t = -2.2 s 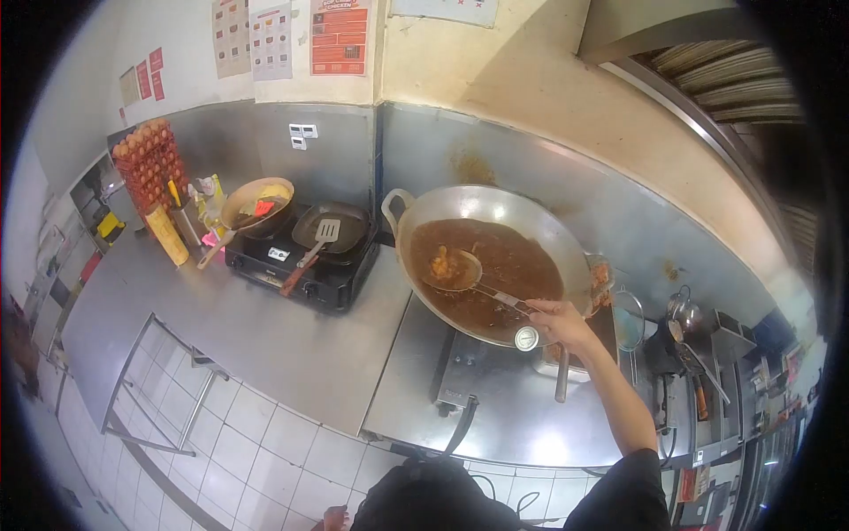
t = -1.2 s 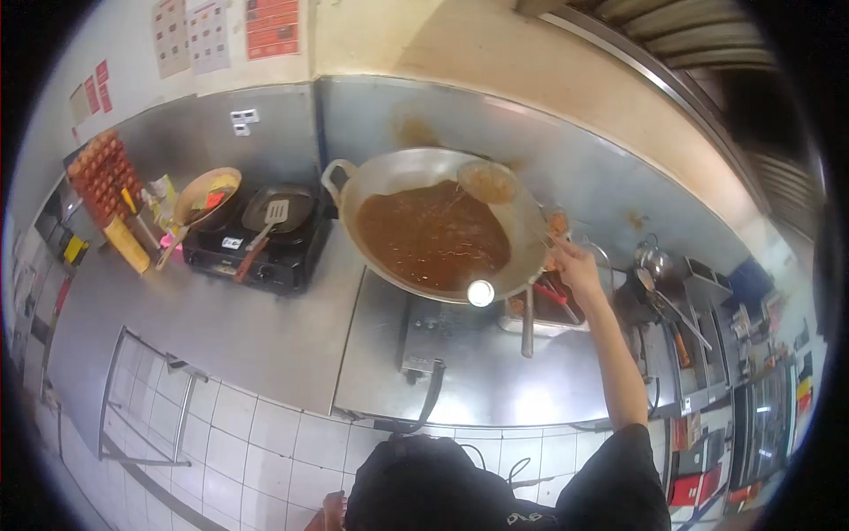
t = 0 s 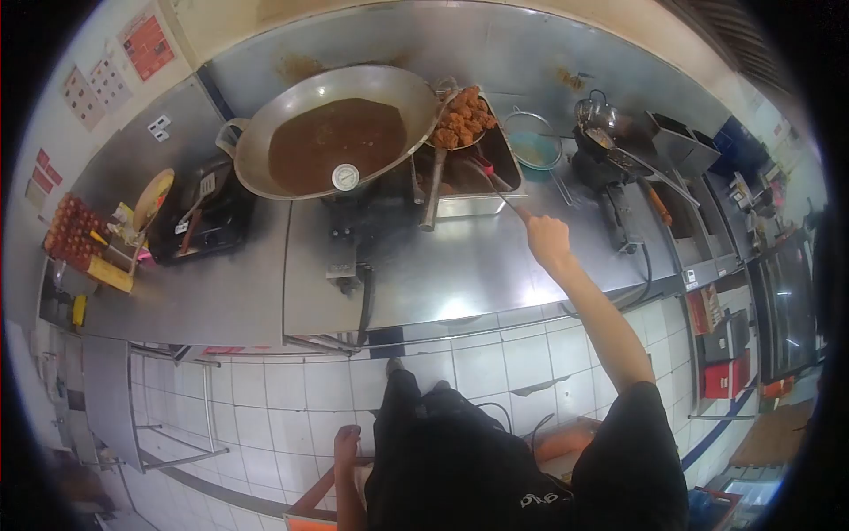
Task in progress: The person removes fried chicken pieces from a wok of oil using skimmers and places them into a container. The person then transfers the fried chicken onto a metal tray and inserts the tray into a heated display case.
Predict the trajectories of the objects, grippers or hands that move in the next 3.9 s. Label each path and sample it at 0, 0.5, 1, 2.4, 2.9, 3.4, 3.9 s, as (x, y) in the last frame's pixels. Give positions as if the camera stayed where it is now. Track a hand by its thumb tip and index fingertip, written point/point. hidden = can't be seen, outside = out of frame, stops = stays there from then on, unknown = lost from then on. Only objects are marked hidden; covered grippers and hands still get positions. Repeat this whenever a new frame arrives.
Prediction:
small fine-mesh skimmer: (472, 169) (481, 192) hidden hidden hidden hidden hidden
left hand: (356, 430)/(357, 428) (399, 372)/(396, 358) (446, 385)/(447, 376) (642, 348)/(633, 342) (683, 328)/(671, 327) (779, 294)/(776, 280) (793, 292)/(789, 273)
right hand: (532, 224)/(522, 208) (498, 239)/(496, 230) (363, 325)/(371, 317) (635, 434)/(630, 435) (702, 388)/(697, 390) (723, 402)/(719, 404) (744, 395)/(740, 398)

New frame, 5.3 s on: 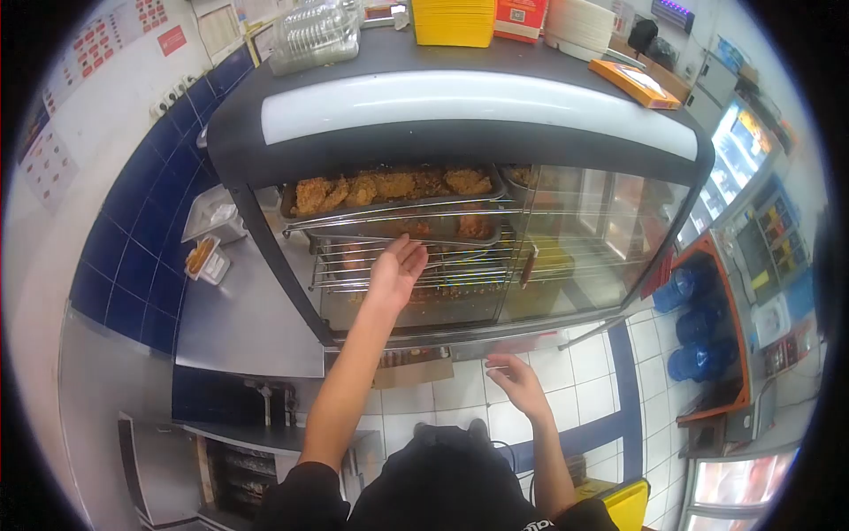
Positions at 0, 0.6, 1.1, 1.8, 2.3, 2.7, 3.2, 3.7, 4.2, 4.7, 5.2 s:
shallow metal tray: (405, 230) (409, 259) (408, 254) (413, 317) outside outside hidden outside hidden hidden hidden
left hand: (403, 238)/(407, 236) (396, 299)/(396, 305) (405, 289)/(405, 295) (449, 397)/(439, 402) outside outside unknown
right hand: (492, 374)/(491, 360) (502, 394)/(498, 382) (523, 282)/(518, 285) (535, 341)/(537, 343) outside outside unknown

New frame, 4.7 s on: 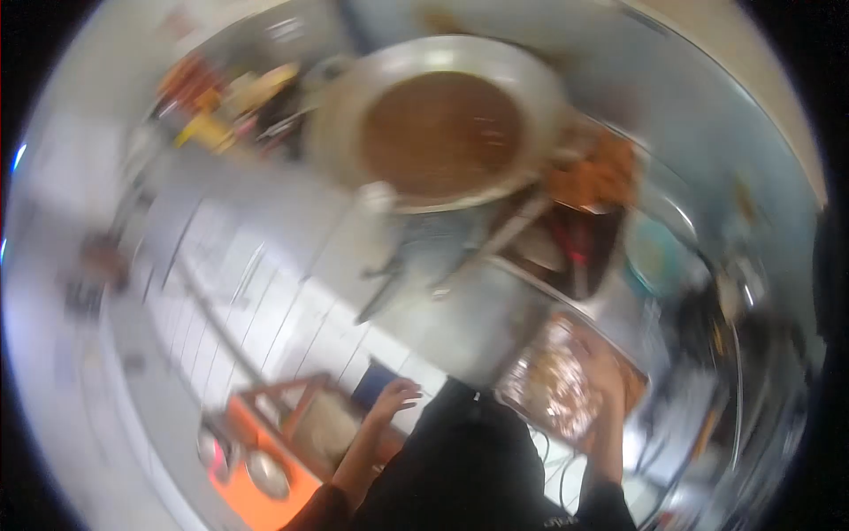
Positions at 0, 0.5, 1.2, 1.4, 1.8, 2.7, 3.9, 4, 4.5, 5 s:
black kitchen knife: hidden hidden hidden hidden hidden (186, 91) (276, 456) (287, 473) (476, 508) (571, 413)
left hand: (415, 389)/(415, 388) (396, 482)/(400, 486) (222, 264)/(225, 258) (207, 206)/(206, 199) (167, 139)/(167, 132) (188, 90)/(190, 89) (219, 396)/(224, 404) (234, 401)/(243, 407) (404, 389)/(408, 385) unknown
right hand: (569, 350)/(570, 340) (450, 406)/(452, 398) (275, 325)/(281, 318) (264, 294)/(273, 289) (236, 233)/(244, 227) (207, 246)/(216, 245) (251, 419)/(262, 408) (256, 433)/(269, 424) (428, 507)/(428, 494) unknown

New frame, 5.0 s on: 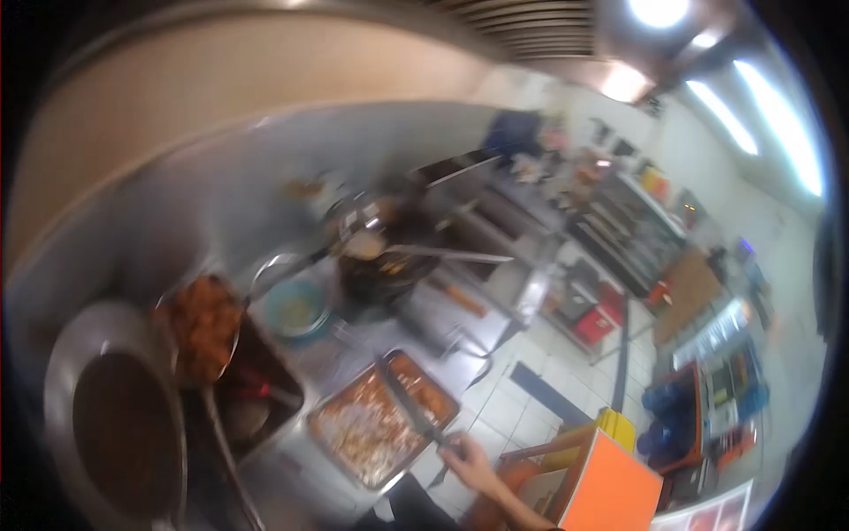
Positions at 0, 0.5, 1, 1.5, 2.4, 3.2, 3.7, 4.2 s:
black kitchen knife: (388, 461) (282, 346) (258, 319) (254, 332) (262, 324) (355, 346) hidden hidden

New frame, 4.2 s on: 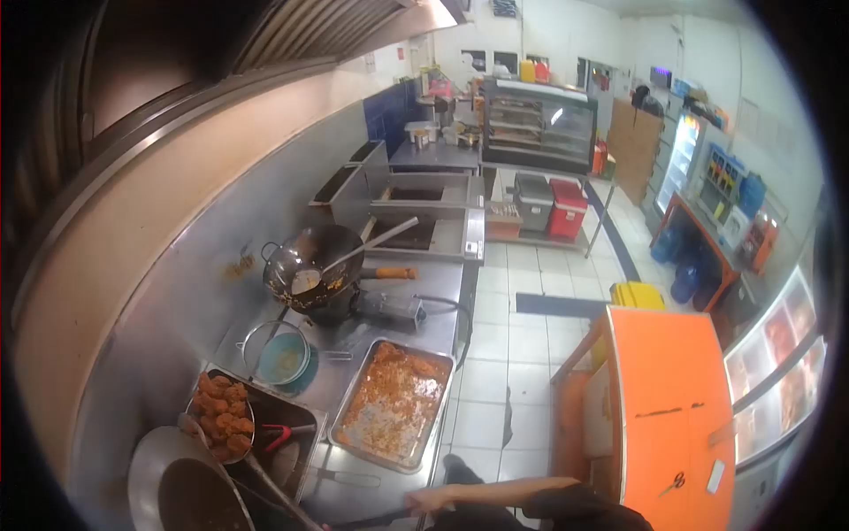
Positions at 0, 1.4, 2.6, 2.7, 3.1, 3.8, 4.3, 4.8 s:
small fine-mesh skimmer: (287, 465) (317, 441) (368, 349) (379, 339) (391, 343) (373, 361) (365, 367) (396, 406)
large wire spider skimmer: (251, 462) (264, 465) (411, 443) (431, 437) (456, 428) (444, 422) (443, 390) (429, 372)
pile of fried chicken pieces: (222, 414) (235, 418) (359, 406) (381, 400) (410, 400) (400, 400) (406, 390) (396, 362)

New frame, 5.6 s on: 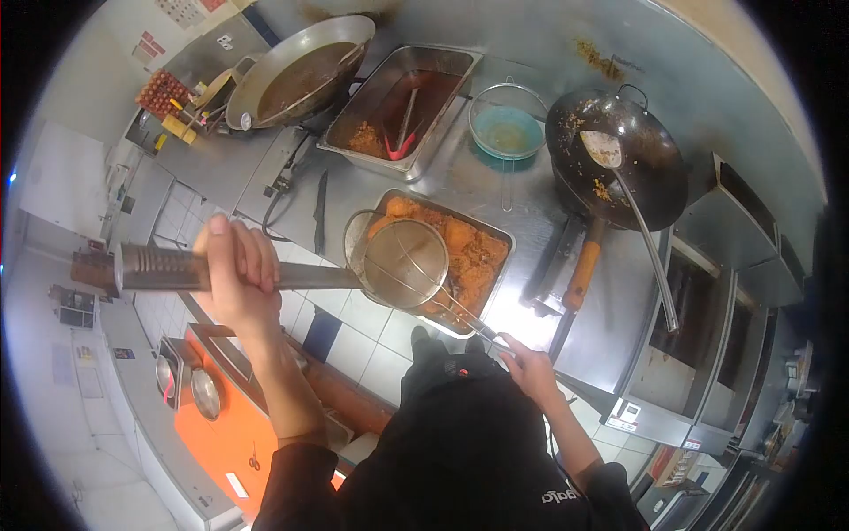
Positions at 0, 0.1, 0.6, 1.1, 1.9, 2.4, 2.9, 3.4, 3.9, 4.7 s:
small fine-mesh skimmer: (409, 265) (406, 265) (403, 270) (405, 264) (396, 267) (394, 265) (390, 268) (399, 222) (481, 279) (510, 353)
large wire spider skimmer: (350, 279) (351, 279) (336, 276) (322, 273) (294, 288) (312, 297) (283, 330) (262, 361) (312, 432) (395, 448)
left hand: (213, 217)/(237, 265) (216, 219)/(240, 268) (218, 187)/(240, 237) (255, 134)/(276, 193) (215, 138)/(228, 190) (142, 207)/(164, 260) (90, 295)/(123, 330) (107, 380)/(139, 396) (215, 472)/(229, 475) (336, 476)/(349, 474)
right hand: (504, 358)/(506, 336) (503, 356)/(505, 334) (501, 355)/(502, 334) (505, 352)/(506, 332) (490, 331)/(490, 315) (483, 331)/(484, 313) (481, 342)/(481, 321) (484, 326)/(475, 321) (553, 398)/(545, 386) (580, 436)/(577, 428)

